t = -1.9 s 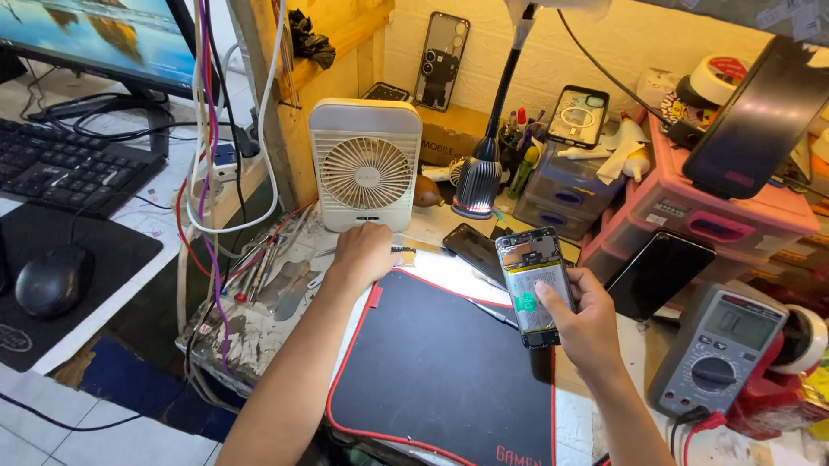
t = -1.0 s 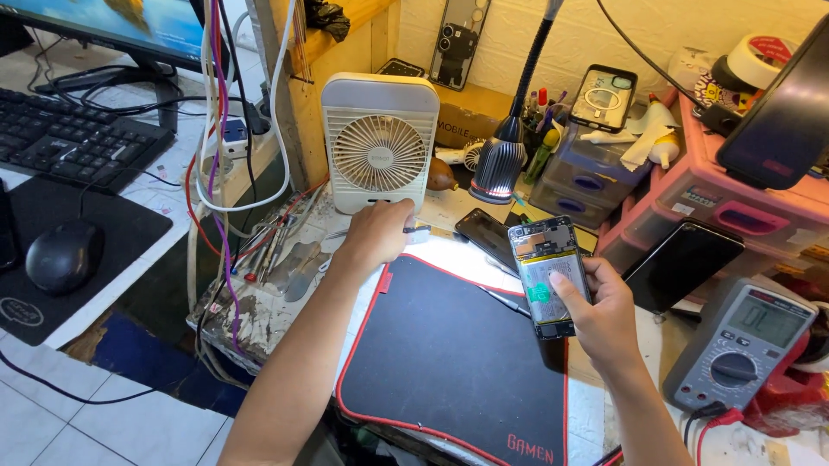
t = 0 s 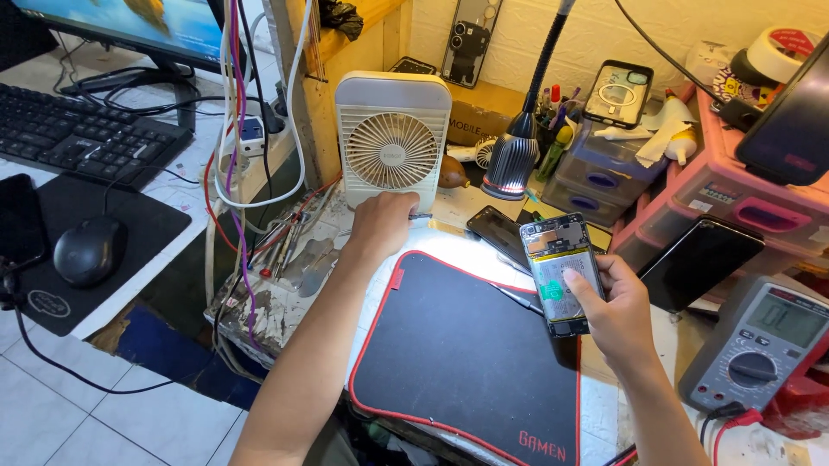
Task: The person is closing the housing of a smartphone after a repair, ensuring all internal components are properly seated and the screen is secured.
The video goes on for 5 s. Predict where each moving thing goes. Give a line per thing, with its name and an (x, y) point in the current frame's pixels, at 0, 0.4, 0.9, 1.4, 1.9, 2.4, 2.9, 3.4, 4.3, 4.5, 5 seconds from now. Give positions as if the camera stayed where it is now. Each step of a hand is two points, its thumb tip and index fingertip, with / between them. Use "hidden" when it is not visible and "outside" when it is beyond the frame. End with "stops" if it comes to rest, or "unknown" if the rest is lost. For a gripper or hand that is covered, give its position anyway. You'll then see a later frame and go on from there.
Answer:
opened smartphone with exposed battery: (563, 274) (562, 275) (558, 277) (556, 277) (553, 278) (556, 277) (556, 278) (554, 276) (536, 283) (528, 283) (525, 287)
small dark motherboard cover plate: (420, 217) (422, 215) (429, 221) (424, 219) (437, 227) (426, 216) (439, 226) (437, 227) (433, 228) (453, 228) (485, 223)
left hand: (405, 222)/(412, 217) (407, 221)/(414, 214) (409, 237)/(416, 246) (411, 246)/(414, 247) (422, 254)/(425, 253) (411, 244)/(408, 253) (419, 255)/(421, 254) (432, 252)/(423, 251) (427, 250)/(420, 260) (448, 234)/(468, 231) (468, 230)/(480, 215)
right hand: (566, 274)/(574, 260) (564, 275)/(572, 262) (562, 277)/(569, 264) (557, 276)/(566, 264) (555, 278)/(562, 264) (557, 278)/(564, 265) (557, 276)/(564, 264) (561, 272)/(565, 265) (541, 279)/(544, 273) (534, 281)/(536, 273) (532, 282)/(530, 274)

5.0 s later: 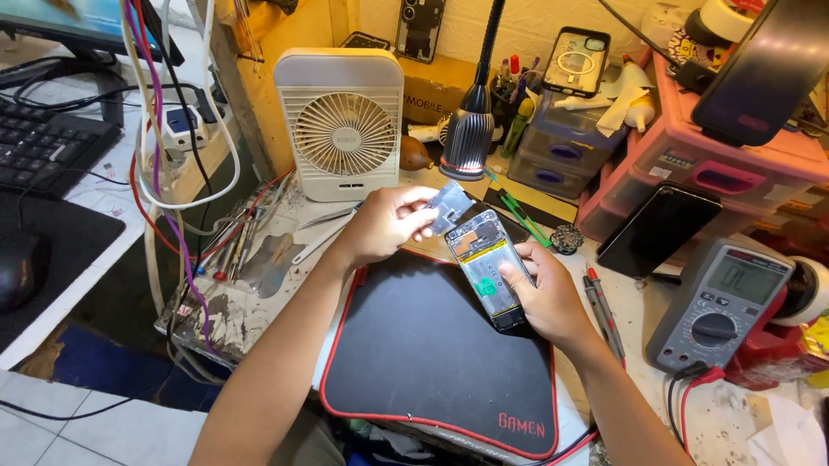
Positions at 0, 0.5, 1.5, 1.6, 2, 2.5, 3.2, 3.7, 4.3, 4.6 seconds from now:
opened smartphone with exposed battery: (492, 269) (493, 268) (493, 268) (492, 266) (493, 279) (491, 280) (498, 286) stops
small dark motherboard cover plate: (448, 207) (473, 230) (481, 228) (484, 227) (489, 242) (486, 242) (494, 245) stops
left hand: (431, 216)/(443, 199) (451, 237)/(454, 216) (468, 246)/(470, 209) (455, 232)/(466, 208) (460, 238)/(469, 219) (463, 241)/(470, 220) (471, 256)/(477, 229) (470, 258)/(478, 230) (470, 250)/(473, 234) (469, 248)/(474, 229)
right hand: (499, 264)/(497, 256) (500, 264)/(498, 254) (501, 259)/(501, 253) (502, 261)/(505, 245) (496, 268)/(514, 231) (493, 265)/(504, 228) (495, 266)/(518, 234) (498, 262)/(522, 231) stops

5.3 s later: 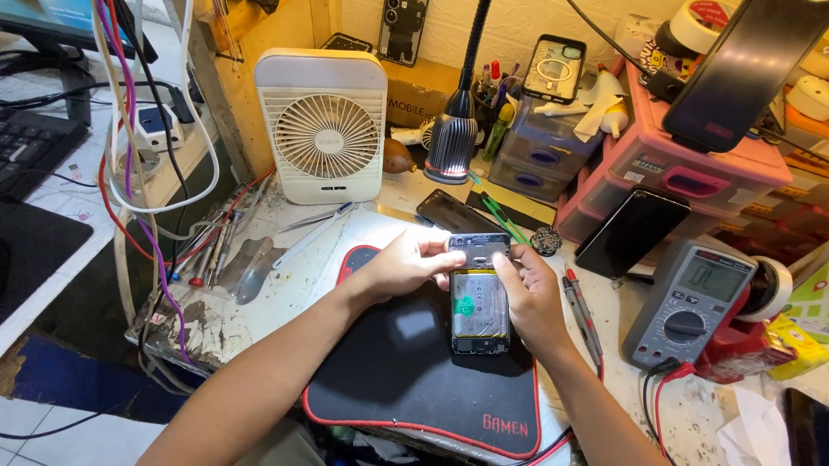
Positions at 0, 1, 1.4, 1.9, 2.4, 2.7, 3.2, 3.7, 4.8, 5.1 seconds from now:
opened smartphone with exposed battery: (481, 294) (472, 325) (465, 305) (462, 304) (462, 312) (461, 310) (482, 262) (450, 317) (454, 327) (454, 327)
small dark motherboard cover plate: (479, 250) (484, 280) (477, 257) (477, 257) (483, 266) (482, 264) (470, 230) (424, 299) (421, 307) (421, 307)
thin silver precision screwdriver: hidden hidden hidden hidden hidden hidden hidden (460, 277) (470, 268) (429, 266)
left hand: (466, 259)/(469, 265) (465, 261)/(453, 297) (454, 236)/(460, 259) (458, 236)/(468, 256) (475, 263)/(476, 285) (473, 259)/(474, 278) (471, 248)/(470, 249) (386, 177)/(394, 185) (344, 240)/(348, 252) (350, 237)/(355, 245)
right hand: (489, 253)/(482, 263) (482, 267)/(476, 285) (513, 263)/(485, 273) (493, 263)/(489, 307) (496, 258)/(481, 292) (498, 262)/(482, 280) (459, 301)/(499, 231) (453, 359)/(450, 286) (490, 281)/(487, 279) (445, 272)/(434, 261)

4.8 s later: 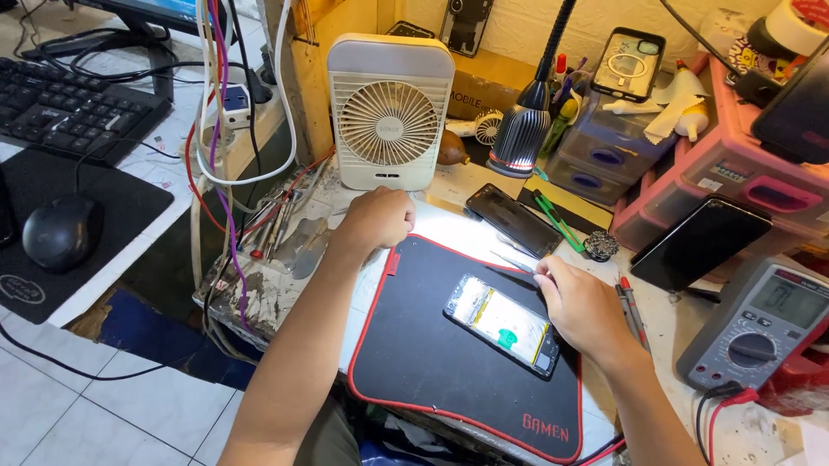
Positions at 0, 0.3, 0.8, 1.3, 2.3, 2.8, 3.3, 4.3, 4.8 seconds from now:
thin silver precision screwdriver: (523, 267) (483, 260) (448, 254) (524, 259) (539, 258) (531, 263) (533, 267) (557, 272) (548, 274)
left hand: (396, 227)/(400, 239) (403, 224)/(406, 233) (400, 230)/(406, 228) (461, 237)/(467, 233) (489, 241)/(491, 243) (487, 248)/(485, 247) (487, 251)/(486, 249) (500, 270)/(501, 271) (504, 275)/(507, 271)
right hand: (542, 281)/(538, 279) (497, 268)/(487, 255) (472, 273)/(459, 253) (532, 270)/(529, 261) (545, 268)/(548, 262) (535, 274)/(537, 264) (533, 275)/(538, 264) (542, 278)/(562, 236) (525, 280)/(561, 236)

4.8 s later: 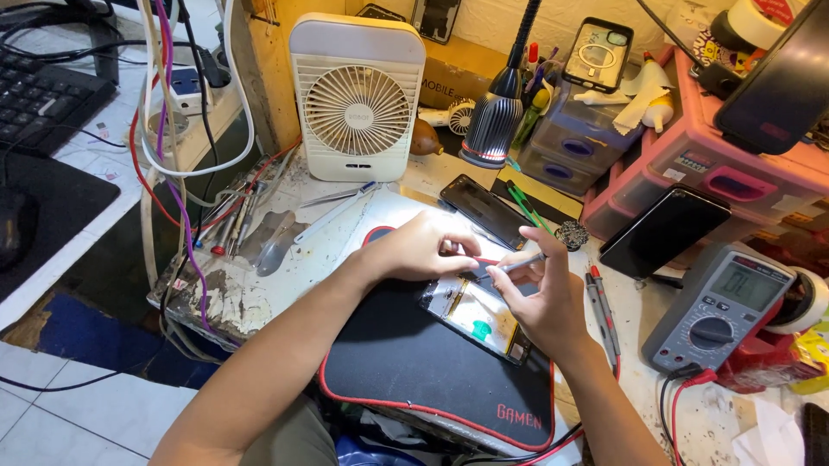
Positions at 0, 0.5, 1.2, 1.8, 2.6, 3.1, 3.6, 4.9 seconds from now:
thin silver precision screwdriver: (516, 265) (491, 279) (487, 277) (478, 275) (473, 278) (485, 277) (502, 266) (494, 261)
left hand: (474, 267)/(477, 263) (446, 294)/(431, 280) (447, 295)/(430, 280) (448, 294)/(431, 280) (447, 295)/(431, 281) (447, 295)/(431, 282) (433, 241)/(417, 249) (447, 242)/(436, 251)
right hand: (494, 272)/(528, 227) (478, 286)/(499, 241) (471, 287)/(483, 242) (457, 288)/(472, 246) (451, 290)/(463, 251) (462, 280)/(478, 255) (481, 269)/(509, 243) (474, 266)/(503, 252)

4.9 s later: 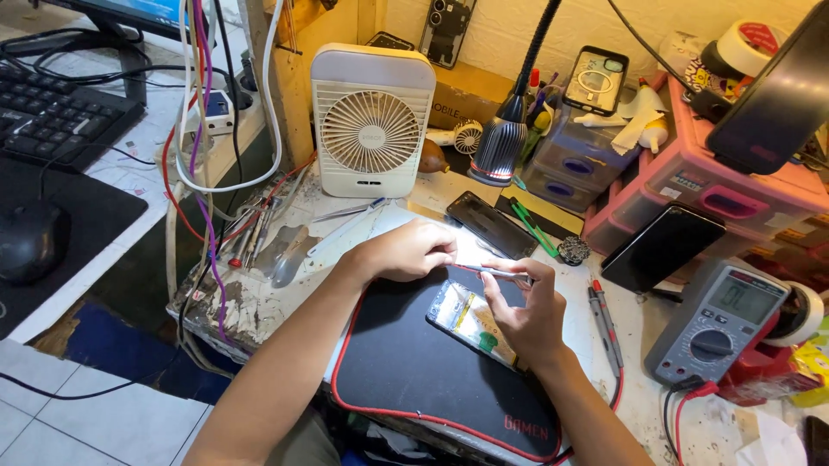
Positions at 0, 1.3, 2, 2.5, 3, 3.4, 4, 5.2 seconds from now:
thin silver precision screwdriver: (500, 273) (508, 273) (507, 272) (525, 269) (526, 269) (529, 269) (528, 269) (536, 269)
left hand: (455, 255)/(444, 264) (459, 269)/(455, 266) (462, 268)/(453, 266) (467, 268)/(458, 272) (476, 268)/(461, 272) (475, 268)/(462, 272) (476, 267)/(463, 270) (514, 410)/(526, 434)
right hand: (481, 278)/(509, 265) (493, 278)/(523, 264) (488, 279)/(521, 259) (509, 274)/(553, 254) (510, 275)/(552, 256) (509, 273)/(553, 253) (508, 275)/(551, 256) (517, 273)/(553, 257)

